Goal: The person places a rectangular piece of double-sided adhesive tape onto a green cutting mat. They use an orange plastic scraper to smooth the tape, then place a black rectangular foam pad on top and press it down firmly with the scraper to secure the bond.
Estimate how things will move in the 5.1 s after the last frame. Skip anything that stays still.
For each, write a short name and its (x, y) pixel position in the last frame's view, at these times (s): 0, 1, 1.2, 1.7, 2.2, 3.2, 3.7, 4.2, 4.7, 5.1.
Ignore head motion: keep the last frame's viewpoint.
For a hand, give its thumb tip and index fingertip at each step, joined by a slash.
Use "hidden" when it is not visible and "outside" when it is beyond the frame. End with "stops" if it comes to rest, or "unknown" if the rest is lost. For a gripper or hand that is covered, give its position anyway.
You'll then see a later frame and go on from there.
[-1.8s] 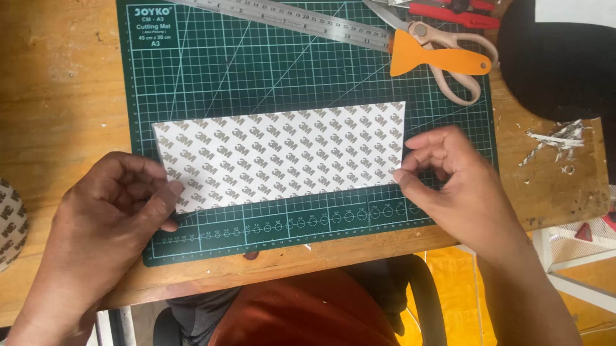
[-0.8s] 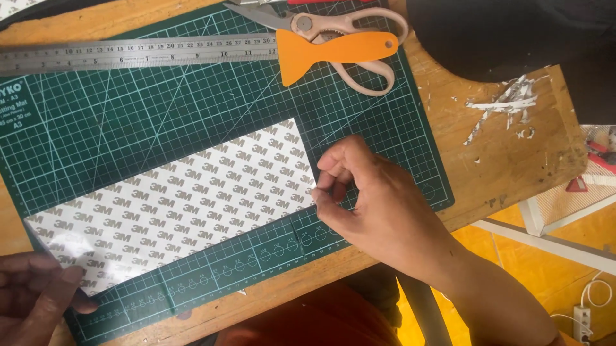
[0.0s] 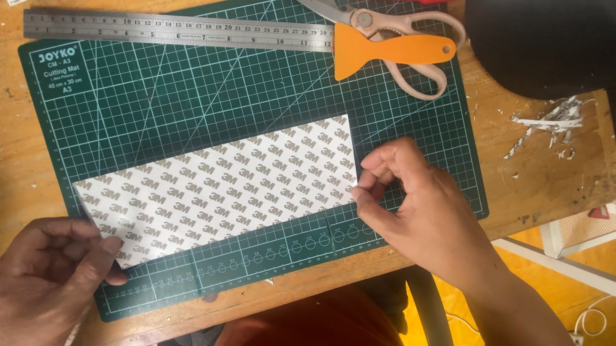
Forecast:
right hand: (357, 201)/(369, 174) (357, 200)/(370, 172) (357, 200)/(369, 171) (359, 204)/(367, 173) (358, 202)/(369, 171) (357, 197)/(342, 162) (359, 202)/(340, 156) (356, 205)/(339, 144) (354, 205)/(333, 136) (350, 207)/(333, 133)

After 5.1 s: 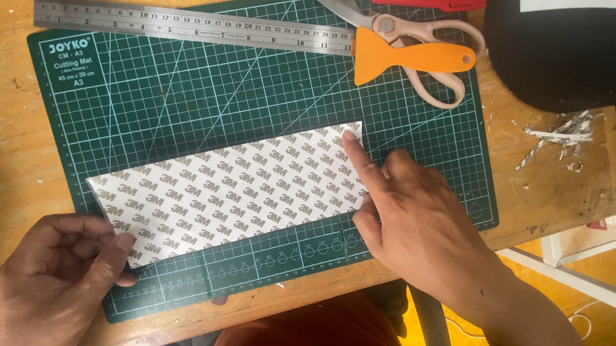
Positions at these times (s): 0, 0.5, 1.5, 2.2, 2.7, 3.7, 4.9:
white 3M adhesive tape sheet: (237, 192) (237, 191) (246, 190) (248, 188) (248, 187) (243, 187) (234, 187)
left hand: (127, 243)/(109, 231) (127, 241)/(112, 229) (132, 241)/(123, 232) (127, 247)/(114, 239) (120, 249)/(108, 243) stops
right hand: (362, 210)/(349, 135) (361, 213)/(349, 130) (350, 195)/(356, 125) (350, 197)/(359, 125) (355, 196)/(361, 126) (335, 201)/(355, 126) (341, 210)/(268, 212)

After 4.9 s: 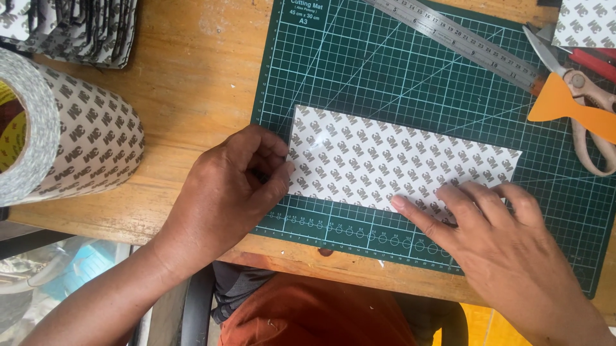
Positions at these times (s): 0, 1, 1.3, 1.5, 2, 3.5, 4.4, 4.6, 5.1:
orange plastic scraper: (574, 108) (574, 108) (574, 108) (574, 108) (574, 108) (574, 108) (593, 102) (559, 160) (474, 194)
right hand: (468, 224)/(402, 197) (425, 230)/(357, 195) (413, 228)/(341, 191) (413, 228)/(336, 192) (411, 221)/(329, 193) (425, 259)/(429, 201) (600, 127)/outside (562, 201)/(581, 154) (465, 231)/(482, 190)

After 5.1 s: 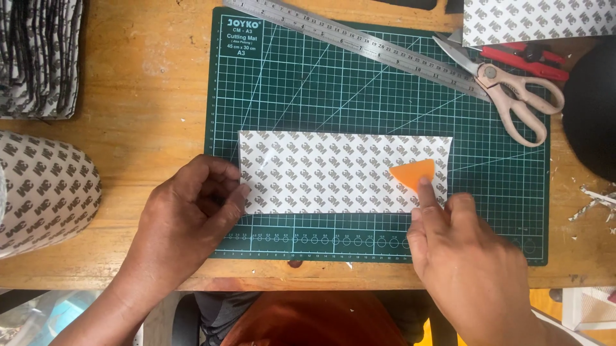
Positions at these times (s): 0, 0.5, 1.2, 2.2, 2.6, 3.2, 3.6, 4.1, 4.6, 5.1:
orange plastic scraper: (421, 186) (428, 154) (446, 168) (391, 163) (390, 143) (397, 146) (420, 175) (440, 158) (358, 166) (360, 136)
right hand: (417, 221)/(424, 182) (422, 179)/(429, 147) (447, 198)/(442, 164) (391, 199)/(389, 155) (392, 173)/(390, 133) (394, 172)/(398, 135) (425, 204)/(421, 171) (446, 193)/(438, 153) (365, 201)/(355, 154) (361, 162)/(357, 120)

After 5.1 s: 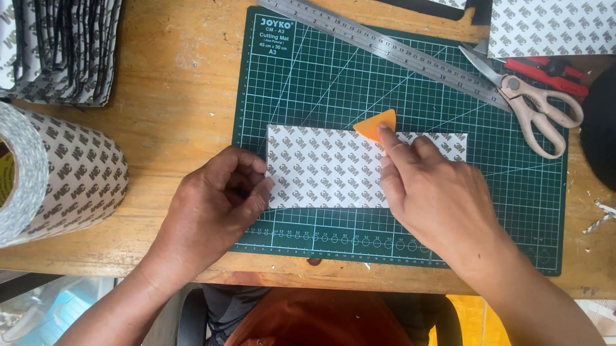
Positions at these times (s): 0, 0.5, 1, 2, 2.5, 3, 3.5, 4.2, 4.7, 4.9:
orange plastic scraper: (384, 137) (357, 155) (357, 165) (401, 188) (497, 194) (467, 155) (475, 178) (372, 181) (339, 162) (335, 153)
right hand: (384, 163)/(380, 123) (361, 186)/(350, 140) (365, 200)/(354, 155) (432, 219)/(400, 185) (502, 233)/(496, 186) (469, 180)/(466, 143) (490, 208)/(470, 172) (387, 225)/(365, 165) (355, 201)/(330, 149) (351, 189)/(326, 135)

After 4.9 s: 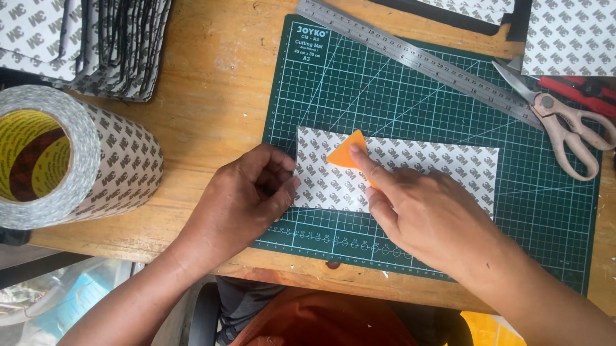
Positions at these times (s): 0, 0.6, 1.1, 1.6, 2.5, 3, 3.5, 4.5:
orange plastic scraper: (361, 161) (355, 184) (355, 184) (356, 183) (324, 154) (349, 191) (319, 174) (417, 170)
left hand: (296, 186)/(292, 175) (299, 185)/(292, 177) (279, 181)/(293, 181) (283, 218)/(275, 188) (372, 295)/(359, 229) (373, 298)/(358, 226) (376, 296)/(359, 231) (355, 281)/(352, 224)
right hand: (374, 197)/(353, 142) (376, 219)/(346, 175) (377, 218)/(347, 175) (378, 219)/(348, 176) (332, 181)/(312, 138) (374, 220)/(338, 186) (337, 208)/(308, 165) (423, 204)/(409, 151)

